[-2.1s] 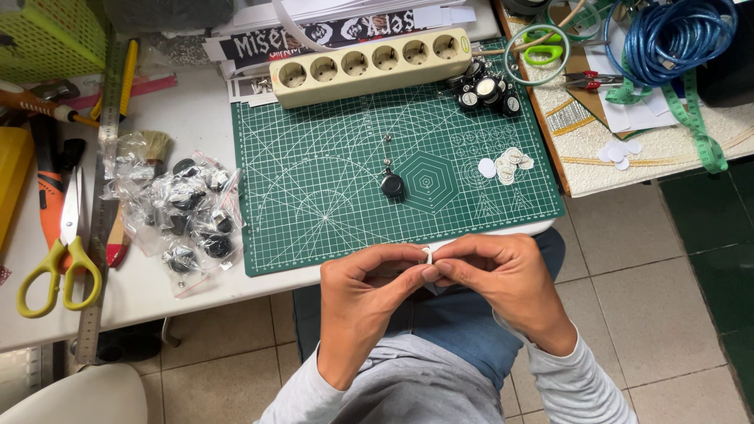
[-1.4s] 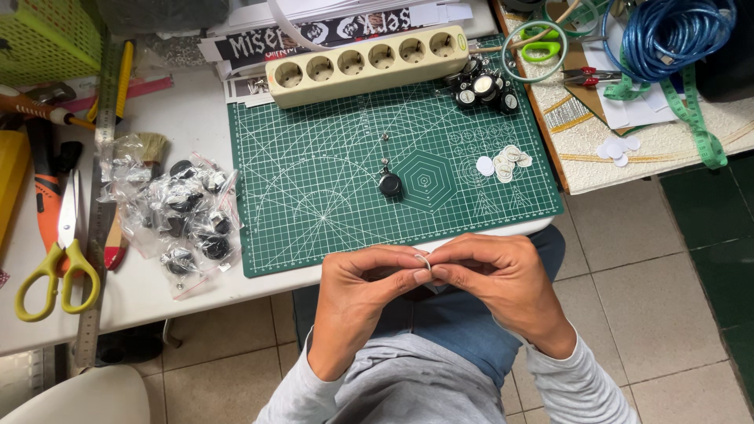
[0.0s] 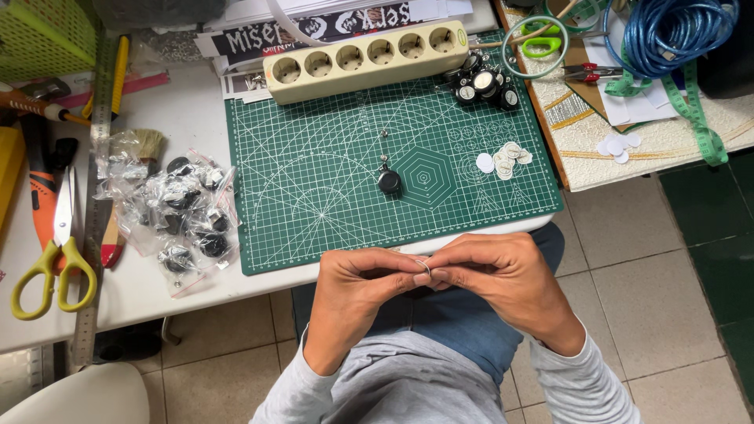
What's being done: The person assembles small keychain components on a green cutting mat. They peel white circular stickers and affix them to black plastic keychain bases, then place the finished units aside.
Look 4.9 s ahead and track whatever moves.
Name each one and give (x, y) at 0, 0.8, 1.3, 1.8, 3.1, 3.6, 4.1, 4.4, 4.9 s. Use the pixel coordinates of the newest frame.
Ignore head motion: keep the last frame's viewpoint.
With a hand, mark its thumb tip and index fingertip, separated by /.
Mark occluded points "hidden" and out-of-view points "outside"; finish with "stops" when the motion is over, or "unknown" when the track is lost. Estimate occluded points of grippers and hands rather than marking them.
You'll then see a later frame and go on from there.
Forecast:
left hand: (417, 276)/(421, 265) (417, 274)/(420, 263) (418, 273)/(421, 263) (419, 270)/(423, 259) (424, 273)/(428, 246) (431, 286)/(425, 248) (427, 282)/(426, 252) (419, 287)/(430, 262) (421, 292)/(432, 266)

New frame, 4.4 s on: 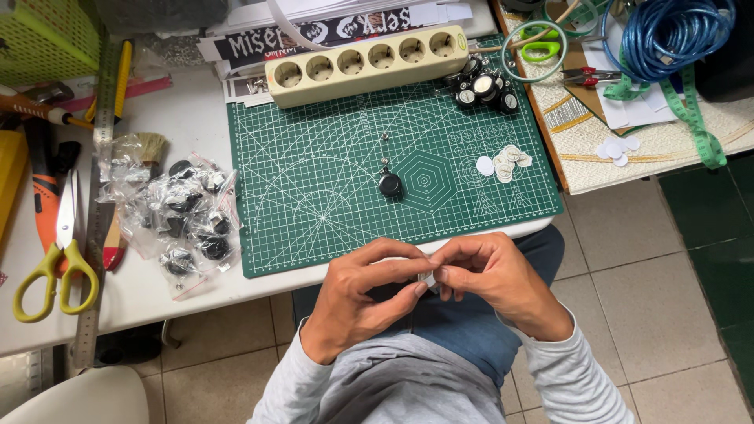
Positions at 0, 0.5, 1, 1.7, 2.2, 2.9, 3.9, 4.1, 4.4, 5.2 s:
round white printed sticker: (424, 278) (424, 283) (421, 284) (383, 264) (404, 239) hidden (412, 240) (409, 236) (398, 234) (399, 244)
round white sticker backing paper: (431, 280) (430, 284) (428, 285) (559, 195) (622, 160) hidden hidden hidden hidden hidden
black keychain reel with clear strap: (390, 185) (390, 185) (390, 185) (390, 185) (390, 185) (390, 185) (390, 185) (390, 185) (390, 185) (355, 186)
left hand: (420, 288)/(431, 262) (421, 293)/(432, 267) (418, 293)/(422, 266) (380, 268)/(384, 246) (405, 249)/(402, 203) (397, 232)/(408, 190) (390, 247)/(372, 201) (372, 237)/(353, 211) (380, 243)/(359, 208) (378, 232)/(363, 206)
right hand: (441, 272)/(430, 266) (439, 272)/(429, 275) (437, 276)/(426, 275) (570, 198)/(565, 192) (635, 159)/(641, 157) (466, 236)/(468, 208) (422, 238)/(430, 208) (418, 232)/(428, 206) (408, 230)/(418, 206) (408, 238)/(421, 214)

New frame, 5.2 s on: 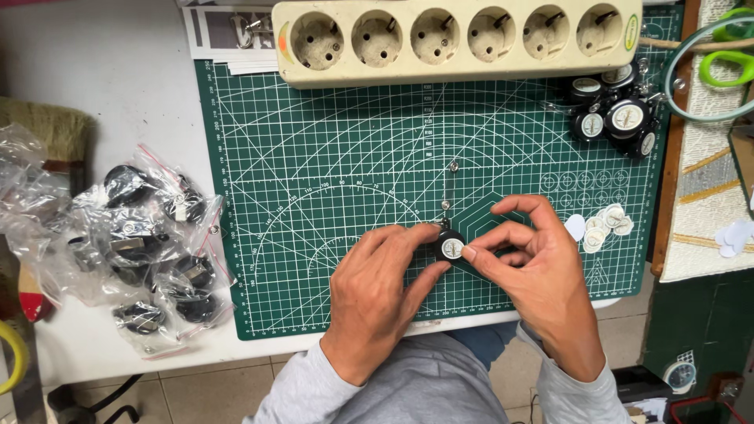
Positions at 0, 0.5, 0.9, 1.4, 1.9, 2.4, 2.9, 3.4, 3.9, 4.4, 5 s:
left hand: (443, 265)/(433, 228) (444, 263)/(434, 234) (444, 261)/(437, 240) (446, 263)/(443, 243) (442, 267)/(447, 244) (441, 266)/(450, 240) (437, 267)/(451, 240) (434, 270)/(449, 241) (434, 267)/(446, 242) (430, 271)/(442, 245) (437, 270)/(440, 253)

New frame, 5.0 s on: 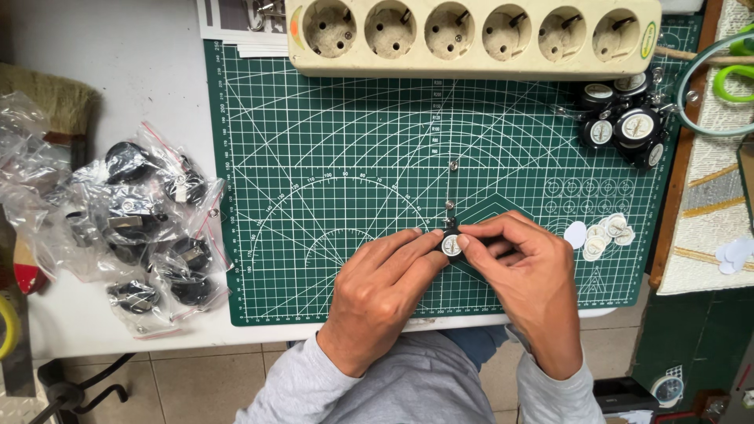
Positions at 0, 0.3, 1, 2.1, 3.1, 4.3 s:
left hand: (436, 267)/(441, 251) (443, 264)/(435, 248) (441, 263)/(433, 257) (435, 269)/(446, 243) (447, 270)/(455, 243) (440, 267)/(448, 252)
right hand: (463, 239)/(462, 229) (456, 235)/(460, 227) (448, 238)/(464, 232) (461, 246)/(460, 224) (466, 243)/(466, 226) (469, 242)/(466, 226)

